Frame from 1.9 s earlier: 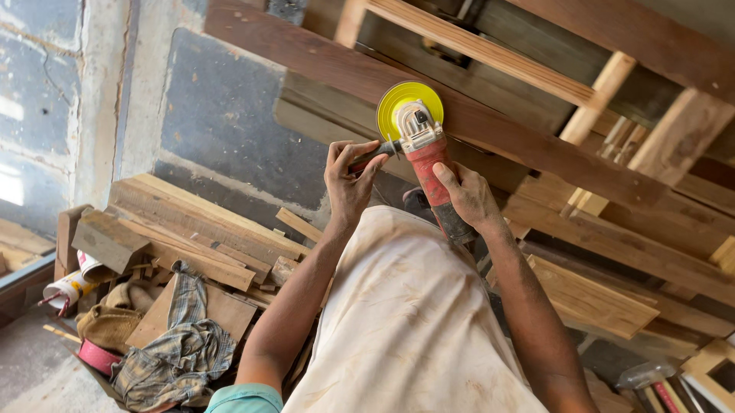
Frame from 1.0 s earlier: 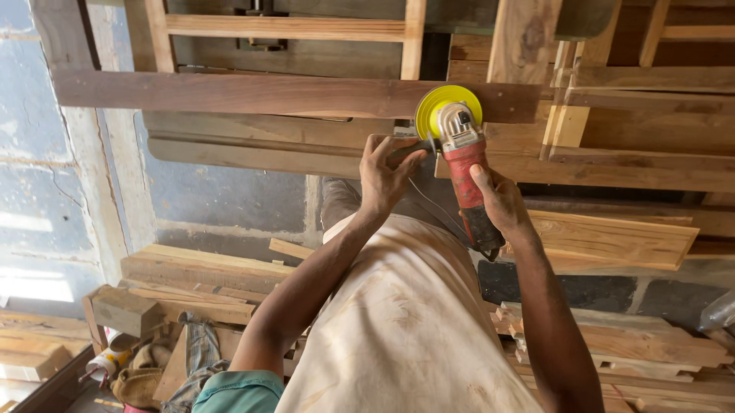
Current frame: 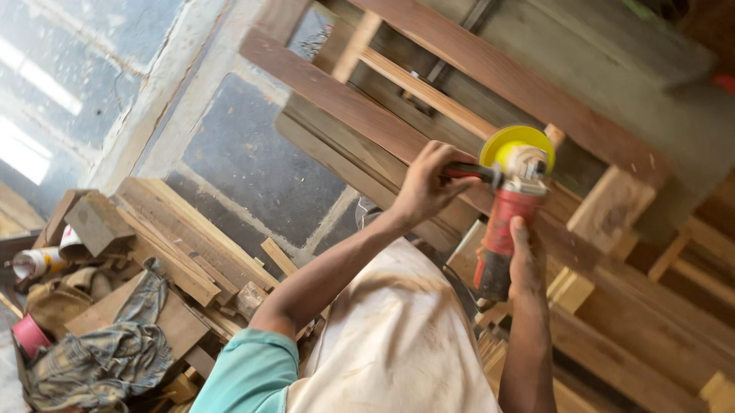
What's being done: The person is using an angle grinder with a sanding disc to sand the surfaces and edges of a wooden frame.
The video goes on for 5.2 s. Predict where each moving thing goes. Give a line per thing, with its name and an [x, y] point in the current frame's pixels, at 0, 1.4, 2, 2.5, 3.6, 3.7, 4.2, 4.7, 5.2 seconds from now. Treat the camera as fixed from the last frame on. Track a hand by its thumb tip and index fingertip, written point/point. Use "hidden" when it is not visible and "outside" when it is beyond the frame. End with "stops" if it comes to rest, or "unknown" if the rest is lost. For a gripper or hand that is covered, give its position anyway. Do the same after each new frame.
red angle grinder with yellow sanding disc: [513, 206] [356, 30] [452, 82] [541, 146] [675, 230] [681, 237] [664, 242] [400, 74] [380, 68]
left hand: [476, 182]/[470, 161] [319, 25]/[310, 19] [416, 66]/[410, 58] [512, 115]/[506, 105] [661, 188]/[653, 174] [670, 195]/[663, 179] [652, 195]/[658, 174] [360, 59]/[351, 49] [344, 59]/[335, 50]
right hand: [518, 220]/[502, 219] [357, 23]/[366, 59] [458, 79]/[446, 111] [552, 147]/[524, 172] [696, 233]/[640, 242] [700, 239]/[645, 249] [664, 260]/[624, 250] [409, 75]/[402, 104] [387, 59]/[385, 86]

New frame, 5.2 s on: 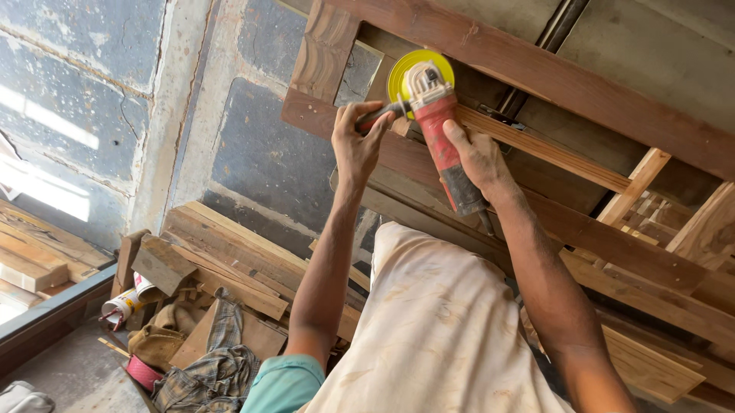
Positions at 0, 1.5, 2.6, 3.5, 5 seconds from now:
red angle grinder with yellow sanding disc: [436, 122] [469, 108] [451, 140] [557, 200] [660, 229]
left hand: [391, 116]/[377, 106] [421, 100]/[410, 89] [404, 141]/[391, 130] [521, 188]/[513, 175] [633, 203]/[626, 187]
right hand: [450, 120]/[442, 137] [483, 112]/[473, 134] [459, 151]/[460, 161] [567, 211]/[550, 215] [675, 242]/[628, 247]

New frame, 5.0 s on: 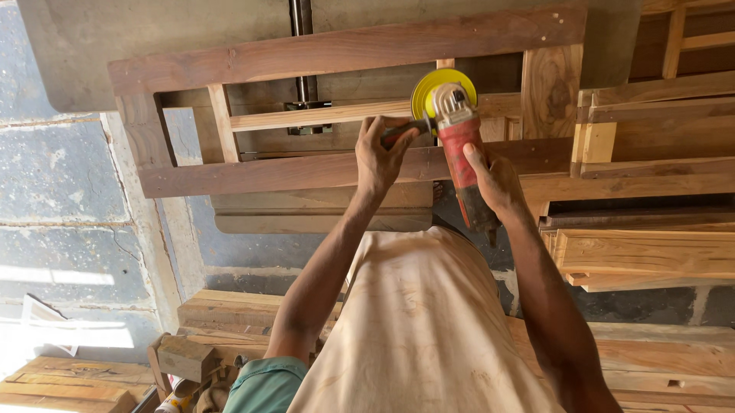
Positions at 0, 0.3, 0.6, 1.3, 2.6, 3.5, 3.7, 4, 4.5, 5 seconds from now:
red angle grinder with yellow sanding disc: [459, 140] [459, 181] [464, 207] [473, 156] [441, 157] [264, 184] [228, 187] [174, 195] [201, 141] [216, 203]
left hand: [416, 132]/[405, 121] [416, 174]/[405, 163] [421, 203]/[410, 192] [429, 145]/[418, 134] [398, 134]/[389, 123] [220, 169]/[212, 160] [181, 179]/[174, 171] [124, 200]/[121, 195] [155, 142]/[149, 137] [173, 212]/[170, 208]
right hand: [471, 146]/[462, 167] [469, 188]/[466, 200] [473, 216]/[471, 223] [482, 164]/[478, 178] [446, 171]/[437, 182] [266, 194]/[280, 200] [232, 199]/[252, 205] [179, 206]/[209, 211] [201, 150]/[230, 159] [218, 214]/[247, 214]

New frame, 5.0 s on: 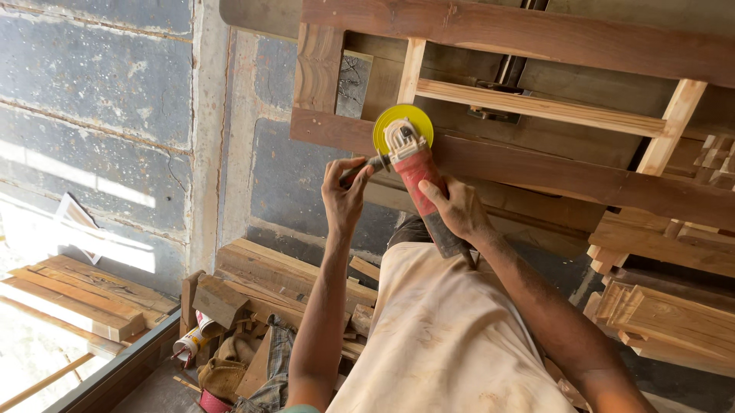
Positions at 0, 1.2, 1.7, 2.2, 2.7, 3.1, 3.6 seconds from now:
red angle grinder with yellow sanding disc: [417, 170] [328, 167] [363, 173] [468, 194] [593, 229] [668, 246] outside
left hand: [371, 167]/[363, 161] [295, 192]/[284, 191] [330, 195]/[320, 191] [428, 211]/[416, 203] [545, 237]/[524, 228] [622, 245]/[590, 235] [721, 257]/[684, 239]
right hand: [423, 183]/[432, 188] [336, 170]/[363, 173] [370, 174]/[394, 180] [480, 198]/[494, 204] [612, 240]/[594, 234] [688, 259]/[657, 261] outside/[725, 288]

